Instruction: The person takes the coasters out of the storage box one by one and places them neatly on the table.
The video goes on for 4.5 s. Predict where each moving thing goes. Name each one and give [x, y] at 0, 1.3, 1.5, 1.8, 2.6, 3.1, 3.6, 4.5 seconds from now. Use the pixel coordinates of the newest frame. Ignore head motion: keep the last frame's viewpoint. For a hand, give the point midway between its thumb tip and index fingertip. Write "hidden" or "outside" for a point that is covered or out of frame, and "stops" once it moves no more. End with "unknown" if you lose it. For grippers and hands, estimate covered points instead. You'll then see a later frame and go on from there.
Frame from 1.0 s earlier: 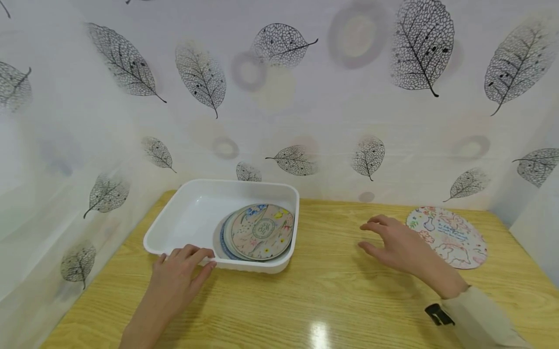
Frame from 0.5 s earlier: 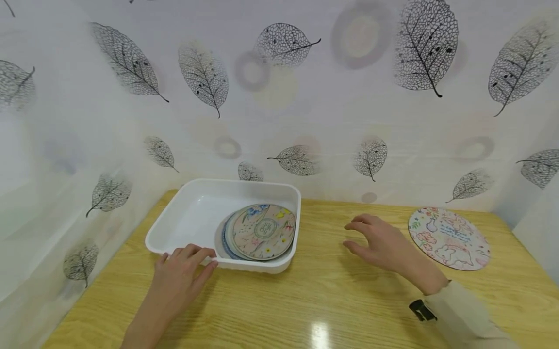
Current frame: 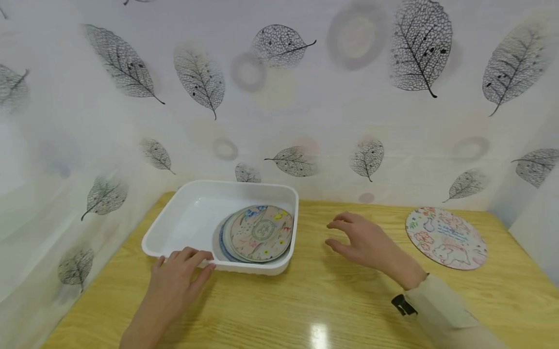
right hand: [327, 237] [284, 229] [278, 226] [270, 223] [260, 216] [260, 215] [260, 214] [267, 210]

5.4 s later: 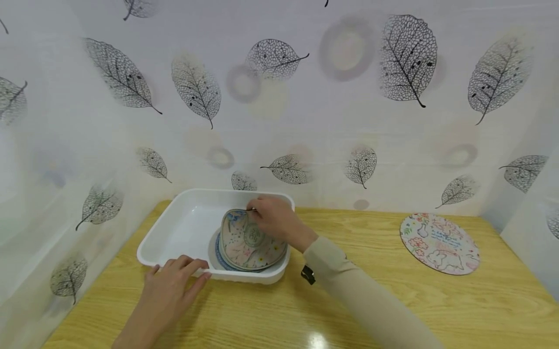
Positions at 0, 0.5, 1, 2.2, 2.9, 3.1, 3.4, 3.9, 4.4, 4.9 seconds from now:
beige floral round coaster: [253, 238] [252, 240] [251, 240] [252, 237] [254, 227] [258, 219] [266, 214] [274, 213] [286, 212] [297, 211]
right hand: [248, 213] [244, 216] [243, 222] [249, 212] [259, 201] [267, 194] [279, 190] [292, 191] [308, 195] [322, 195]

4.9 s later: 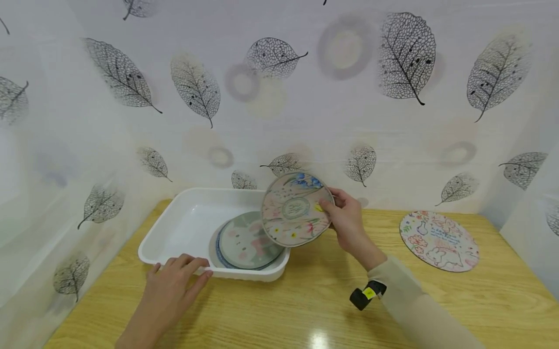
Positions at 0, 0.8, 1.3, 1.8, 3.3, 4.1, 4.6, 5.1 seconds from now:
beige floral round coaster: [296, 209] [316, 209] [332, 207] [343, 213] [355, 224] [355, 229] [355, 229] [361, 233]
right hand: [322, 193] [343, 197] [360, 197] [371, 203] [381, 215] [379, 217] [383, 220] [390, 227]

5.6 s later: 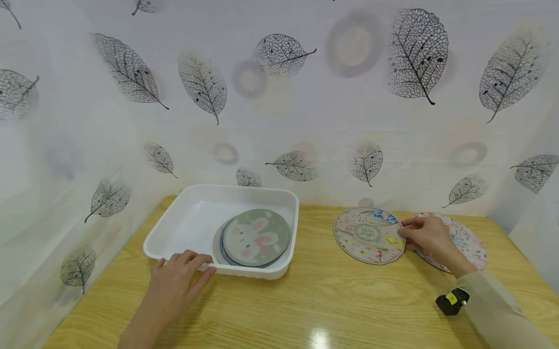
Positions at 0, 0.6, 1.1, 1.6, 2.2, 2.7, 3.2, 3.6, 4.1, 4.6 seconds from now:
right hand: [400, 229] [403, 231] [408, 232] [401, 233] [379, 242] [380, 243] [373, 243] [361, 245] [349, 243] [331, 238]

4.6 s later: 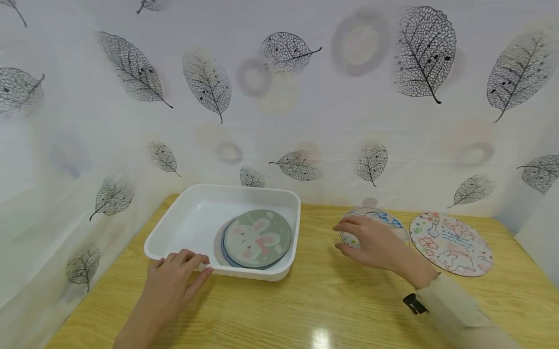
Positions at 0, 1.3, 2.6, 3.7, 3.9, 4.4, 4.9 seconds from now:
right hand: [335, 238] [286, 227] [261, 224] [264, 220] [266, 222] [268, 213] [266, 212]

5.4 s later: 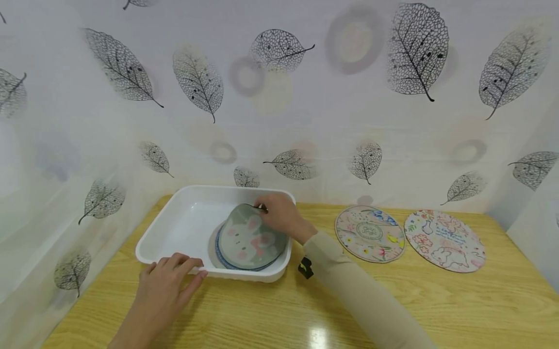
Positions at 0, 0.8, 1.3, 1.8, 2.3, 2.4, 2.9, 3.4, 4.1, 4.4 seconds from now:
green bunny round coaster: [253, 237] [245, 236] [230, 237] [223, 237] [223, 233] [223, 233] [221, 233] [222, 232] [228, 234] [226, 229]
white plastic storage box: [218, 232] [211, 231] [197, 231] [191, 229] stops
left hand: [204, 271] [199, 271] [183, 271] [177, 268] stops
right hand: [257, 211] [242, 210] [226, 215] [223, 216] [225, 211] [224, 211] [223, 210] [224, 209] [234, 211] [237, 205]

